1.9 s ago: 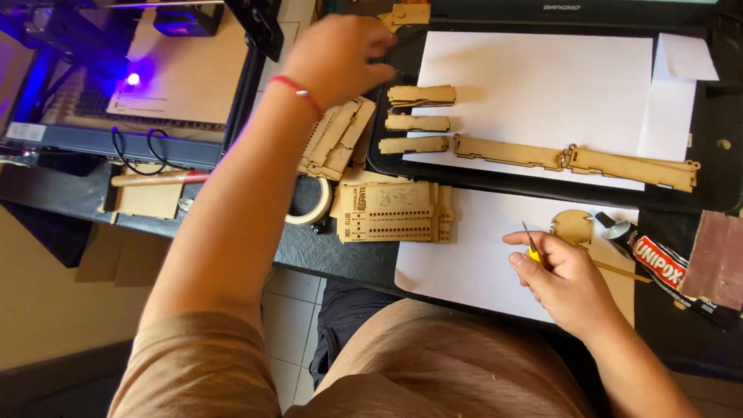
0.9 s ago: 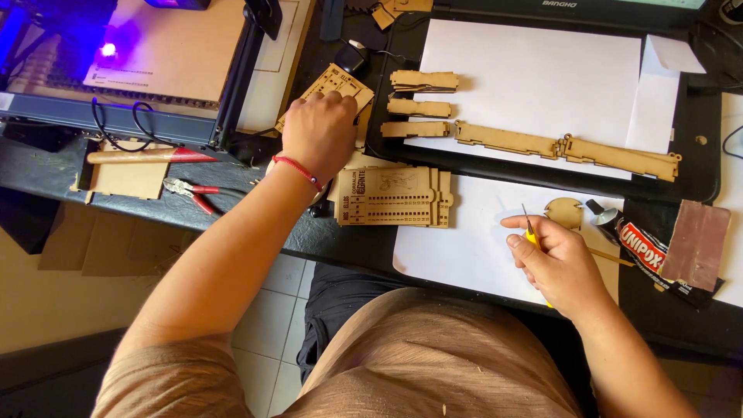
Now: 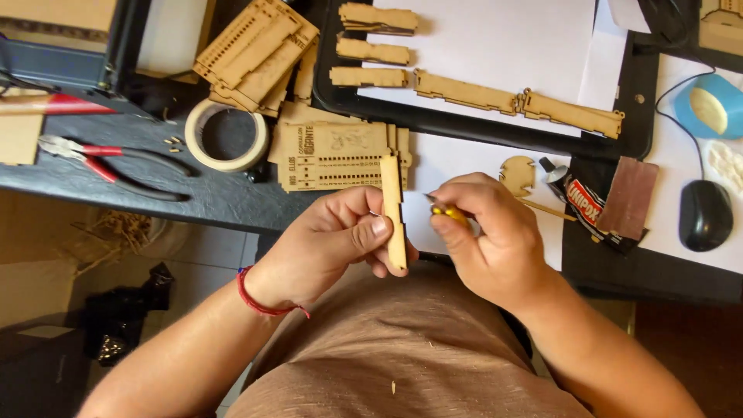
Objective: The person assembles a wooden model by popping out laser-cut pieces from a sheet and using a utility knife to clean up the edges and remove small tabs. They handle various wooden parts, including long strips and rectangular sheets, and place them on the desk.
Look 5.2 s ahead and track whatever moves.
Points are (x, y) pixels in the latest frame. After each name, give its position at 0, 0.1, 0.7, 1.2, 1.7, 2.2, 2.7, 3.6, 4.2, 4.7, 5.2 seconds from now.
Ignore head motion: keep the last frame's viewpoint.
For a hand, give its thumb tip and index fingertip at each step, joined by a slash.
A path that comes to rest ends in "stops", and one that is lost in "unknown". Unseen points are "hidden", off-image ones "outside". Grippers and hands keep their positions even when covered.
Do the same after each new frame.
yellow utility knife: (447, 211) (442, 216) (488, 211) (481, 215) (482, 217) (485, 205) (537, 208) (505, 266) (502, 217) stops
short wooden strip: (394, 215) (399, 221) (399, 112) (375, 46) stops
long wooden strip with loop end: (265, 60) (265, 60) (265, 60) (265, 60) (269, 46) (388, 184) (452, 192) (438, 262) (579, 110) stops
stack of engraved wooden panels: (253, 49) (253, 49) (253, 49) (253, 49) (253, 49) (253, 49) (253, 49) (253, 49) (263, 37) (259, 30) outside
left hand: (389, 225)/(401, 228) (396, 230)/(406, 232) (362, 116)/(361, 130) outside (247, 67)/(243, 65) (357, 194)/(339, 189) (348, 213)/(364, 192) (397, 279)/(396, 262) (246, 61)/(232, 65) (277, 69)/outside outside
right hand: (434, 215)/(438, 196) (431, 218)/(433, 200) (463, 199)/(456, 185) (464, 203)/(454, 192) (464, 205)/(454, 194) (460, 202)/(449, 177) (514, 185)/(533, 188) (475, 258)/(475, 242) (487, 203)/(476, 194) stops

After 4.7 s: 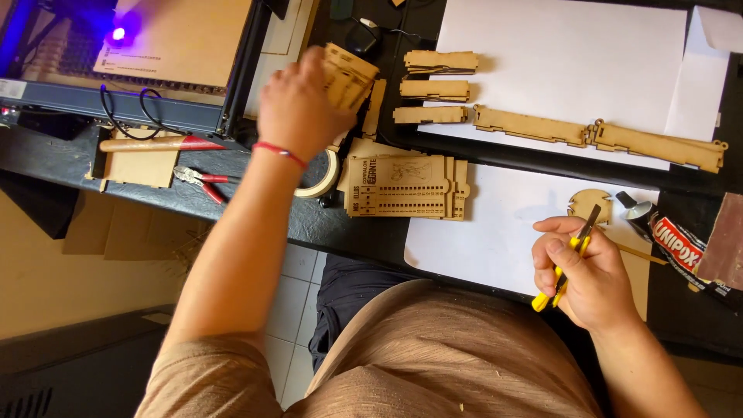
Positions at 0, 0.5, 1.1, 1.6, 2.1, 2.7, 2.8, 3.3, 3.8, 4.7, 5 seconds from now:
yellow utility knife: (568, 258) (568, 255) (566, 256) (567, 256) (570, 259) (567, 259) (568, 258) (567, 257) (568, 258) (497, 259) (519, 250)
stack of engraved wooden panels: (334, 84) (254, 46) (281, 61) (296, 112) (304, 79) (329, 91) (338, 99) (340, 101) (377, 143) (417, 182) (409, 184)
left hand: (347, 114)/(315, 54) (290, 59)/(238, 27) (313, 85)/(268, 38) (319, 146)/(286, 83) (332, 100)/(290, 55) (348, 118)/(318, 69) (350, 126)/(324, 73) (358, 130)/(320, 67) (369, 186)/(375, 123) (396, 218)/(397, 190) (319, 112)/(306, 104)
right hand: (552, 243)/(539, 232) (552, 243)/(537, 231) (550, 243)/(536, 232) (550, 242)/(537, 231) (552, 245)/(540, 233) (550, 244)/(536, 233) (551, 245)/(537, 233) (550, 244)/(537, 233) (552, 244)/(538, 232) (472, 252)/(465, 216) (494, 237)/(480, 208)

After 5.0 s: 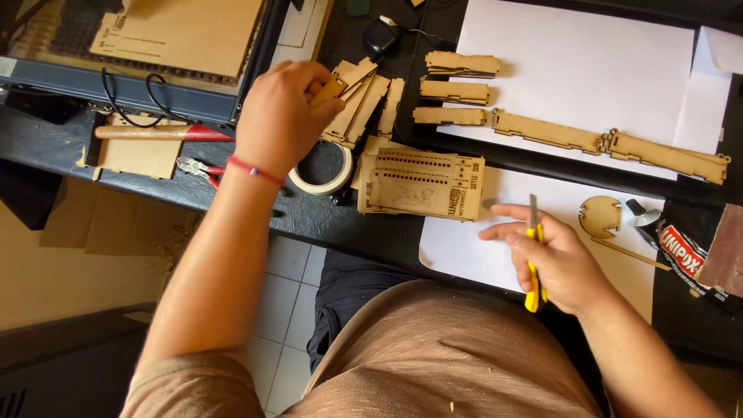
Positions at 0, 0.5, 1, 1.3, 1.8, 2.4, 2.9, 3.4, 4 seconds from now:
yellow utility knife: (534, 252) (548, 256) (559, 255) (560, 254) (569, 256) (572, 258) (564, 258) stops
bunch of long wooden strips: (348, 95) (362, 92) (396, 54) (588, 129) (561, 130) (575, 128) (545, 130) stops
plain rectangular wooden panel: hidden hidden (355, 102) (355, 102) (355, 102) (355, 102) (355, 102) (360, 94) (438, 175)
left hand: (337, 107)/(325, 98) (344, 103)/(341, 88) (379, 85)/(377, 69) (543, 136)/(548, 123) (545, 139)/(566, 119) (580, 146)/(588, 129) (374, 54)/(342, 54) (369, 122)/(343, 81) (409, 215)/(449, 148)
right hand: (510, 238)/(495, 209) (532, 241)/(511, 216) (542, 236)/(516, 213) (547, 234)/(517, 214) (557, 236)/(526, 214) (558, 237)/(527, 214) (551, 241)/(518, 218) (558, 235)/(524, 214) (557, 233)/(524, 209)

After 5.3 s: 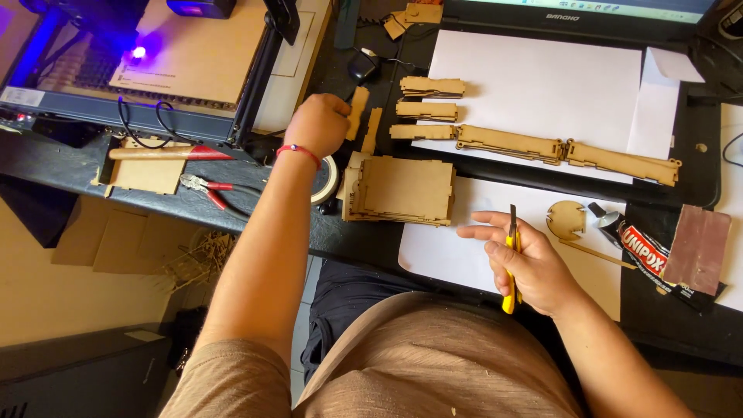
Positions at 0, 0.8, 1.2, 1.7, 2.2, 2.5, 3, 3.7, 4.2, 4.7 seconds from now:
yellow utility knife: (511, 258) (515, 258) (515, 259) (517, 260) (521, 260) (525, 261) stops
short wooden strip: (358, 113) (363, 121) (336, 113) (366, 130) (367, 122) (372, 122) (372, 125) (364, 126) (368, 130) (371, 126)
left hand: (345, 120)/(349, 114) (346, 129)/(349, 110) (334, 124)/(345, 118) (350, 125)/(344, 132) (371, 147)/(358, 120) (366, 133)/(364, 131) (368, 148)/(371, 105) (370, 147)/(356, 107) (345, 128)/(340, 107) (373, 130)/(368, 111)
right hand: (487, 244)/(475, 219) (494, 243)/(480, 220) (493, 245)/(481, 220) (496, 246)/(483, 221) (502, 245)/(485, 222) (508, 243)/(490, 220) (513, 242)/(492, 220) stops

